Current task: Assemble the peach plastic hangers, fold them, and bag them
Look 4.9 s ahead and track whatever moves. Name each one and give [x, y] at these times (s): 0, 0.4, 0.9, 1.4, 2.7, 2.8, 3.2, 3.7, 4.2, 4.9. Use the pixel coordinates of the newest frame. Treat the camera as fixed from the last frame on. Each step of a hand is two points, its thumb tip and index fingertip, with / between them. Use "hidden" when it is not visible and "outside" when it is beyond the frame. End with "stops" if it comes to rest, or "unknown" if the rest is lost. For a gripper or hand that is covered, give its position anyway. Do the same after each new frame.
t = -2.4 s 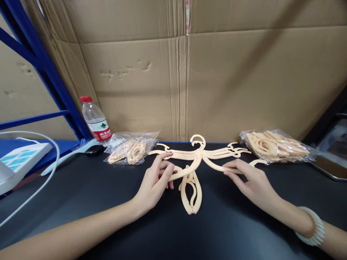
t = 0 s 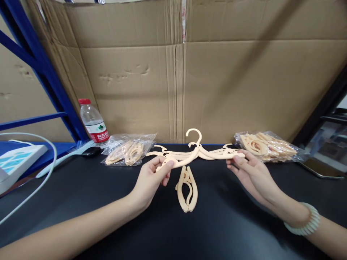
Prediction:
peach folding plastic hanger: [198, 152] [206, 180] [202, 192] [203, 199] [209, 188] stops
left hand: [175, 161]/[169, 170] [182, 165]/[174, 176] [190, 175]/[185, 184] [195, 180]/[191, 189] [190, 220]/[201, 205] [190, 218]/[201, 204] [185, 194]/[193, 188] [183, 188]/[189, 190] [180, 185]/[187, 185] [166, 163]/[158, 149]
right hand: [235, 155]/[236, 155] [228, 165]/[231, 165] [218, 202]/[200, 186] [220, 222]/[203, 199] [213, 206]/[201, 181] [213, 207]/[200, 182] [222, 171]/[214, 160] [223, 166]/[217, 160] [223, 163]/[223, 165] [226, 165]/[225, 164]

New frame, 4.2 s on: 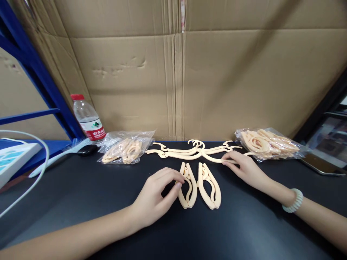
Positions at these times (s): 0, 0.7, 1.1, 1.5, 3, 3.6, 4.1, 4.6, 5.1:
peach folding plastic hanger: [202, 153] [202, 150] [203, 148] [196, 153] [194, 157] [195, 159] [203, 185] [201, 187] [204, 203]
left hand: [179, 184]/[186, 185] [164, 161]/[156, 147] [161, 160]/[155, 148] [164, 160]/[156, 145] [168, 163]/[165, 157] [170, 161]/[160, 151] [184, 172]/[178, 179] [190, 179]/[189, 183] [196, 185]/[190, 193]
right hand: [224, 161]/[224, 163] [227, 162]/[225, 162] [227, 163]/[226, 163] [227, 168]/[218, 163] [231, 162]/[223, 162] [232, 159]/[230, 147] [221, 177]/[220, 174] [218, 209]/[201, 182] [225, 240]/[200, 198]

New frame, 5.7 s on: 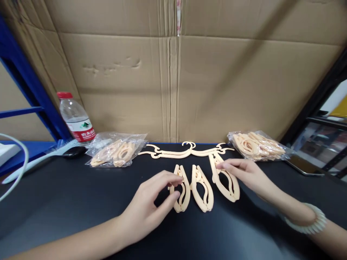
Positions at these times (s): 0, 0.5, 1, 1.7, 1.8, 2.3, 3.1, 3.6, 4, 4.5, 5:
peach folding plastic hanger: [181, 188] [180, 187] [175, 180] [173, 178] stops
peach folding plastic hanger: [202, 188] [202, 188] [195, 181] [192, 180] stops
peach folding plastic hanger: [224, 177] [222, 188] [214, 181] stops
peach folding plastic hanger: [191, 152] [191, 152] [191, 152] [191, 152] [191, 151] [193, 152] [193, 147] [190, 151] [189, 156] [192, 159] [191, 160]
left hand: [178, 192]/[185, 183] [184, 224]/[199, 199] [190, 242]/[199, 194] [169, 178]/[174, 164] [169, 176]/[174, 164] [167, 174]/[171, 167] [153, 167]/[151, 148] [163, 165]/[162, 151] [165, 166]/[165, 160] stops
right hand: [220, 163]/[215, 168] [214, 179]/[216, 178] [200, 209]/[191, 176] [218, 162]/[211, 152] [218, 162]/[211, 154] [218, 159]/[217, 162] [222, 160]/[219, 159] [222, 162]/[219, 160] [227, 159]/[217, 155] [234, 159]/[221, 156] [232, 160]/[220, 159]

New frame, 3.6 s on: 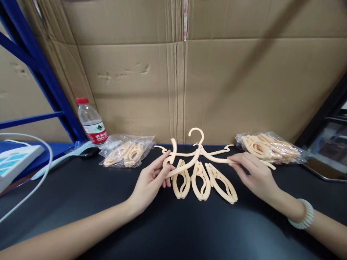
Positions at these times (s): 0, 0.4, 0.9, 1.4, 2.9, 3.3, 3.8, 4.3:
peach folding plastic hanger: [200, 152] [198, 157] [200, 160] [199, 161] [208, 176] [202, 188] stops
left hand: [172, 165]/[171, 152] [174, 167]/[174, 161] [174, 166]/[174, 161] [173, 166]/[173, 162] [181, 173]/[178, 176] [189, 182]/[185, 182] [190, 186]/[182, 192] [194, 193]/[187, 195]
right hand: [232, 163]/[229, 162] [237, 161]/[226, 157] [244, 161]/[230, 158] [242, 162]/[230, 160] [230, 178]/[225, 175] [225, 213]/[206, 187] [223, 208]/[206, 186] [223, 208]/[208, 186]

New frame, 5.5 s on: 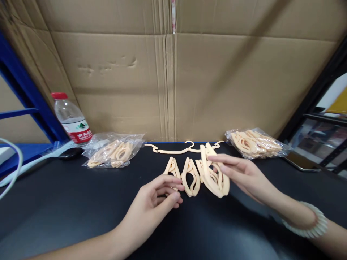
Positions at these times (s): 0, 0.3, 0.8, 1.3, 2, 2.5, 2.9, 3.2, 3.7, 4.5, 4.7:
peach folding plastic hanger: [215, 171] [227, 170] [226, 171] [226, 169] [223, 171] stops
peach folding plastic hanger: [189, 149] [189, 149] [189, 149] [189, 149] [188, 149] [190, 139] [202, 131] [189, 145] [186, 159] stops
left hand: [182, 192]/[184, 185] [182, 209]/[189, 204] [181, 213]/[196, 205] [183, 224]/[192, 191] [178, 215]/[187, 190] [175, 208]/[184, 189] [165, 179]/[162, 162] [159, 168]/[153, 156] [155, 159]/[144, 155] [155, 161]/[158, 158] [154, 160]/[157, 158]
right hand: [219, 166]/[207, 159] [220, 160]/[217, 163] [218, 173]/[216, 165] [207, 195]/[198, 166] [210, 149]/[206, 149] [218, 140]/[217, 141] [230, 146]/[231, 146] [223, 160]/[222, 161] [223, 164]/[220, 165] [230, 158]/[224, 156] [236, 157]/[226, 155]

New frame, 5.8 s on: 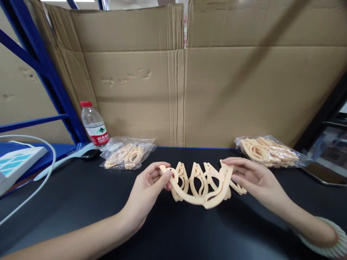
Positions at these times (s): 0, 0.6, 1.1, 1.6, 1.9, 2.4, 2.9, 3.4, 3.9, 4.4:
peach folding plastic hanger: [180, 182] [180, 182] [180, 182] [180, 182] [180, 182] [180, 182] [180, 182] [180, 182] [180, 181] [182, 162]
peach folding plastic hanger: [198, 182] [198, 182] [198, 182] [198, 182] [198, 182] [198, 182] [198, 182] [198, 182] [198, 182] [197, 161]
peach folding plastic hanger: [216, 181] [216, 181] [216, 181] [216, 181] [216, 181] [216, 181] [216, 181] [216, 181] [216, 180] [212, 162]
peach folding plastic hanger: [234, 180] [234, 180] [234, 180] [234, 180] [234, 180] [234, 180] [234, 180] [234, 180] [232, 176] [226, 160]
peach folding plastic hanger: [203, 192] [201, 204] [202, 201] [203, 211] [204, 220] [173, 191] [160, 184] [160, 183] [160, 181] [167, 161]
left hand: [173, 171]/[170, 167] [188, 184]/[184, 179] [192, 188]/[192, 182] [193, 193]/[191, 181] [198, 192]/[193, 199] [175, 166]/[171, 175] [165, 165]/[164, 162] [179, 192]/[177, 170] [192, 231]/[191, 188] [198, 189]/[192, 165]
right hand: [231, 174]/[226, 163] [221, 228]/[201, 204] [218, 226]/[202, 198] [219, 239]/[201, 209] [221, 251]/[198, 219] [226, 227]/[205, 189] [222, 197]/[208, 181] [226, 193]/[212, 177] [218, 220]/[203, 189] [208, 182]/[201, 164]

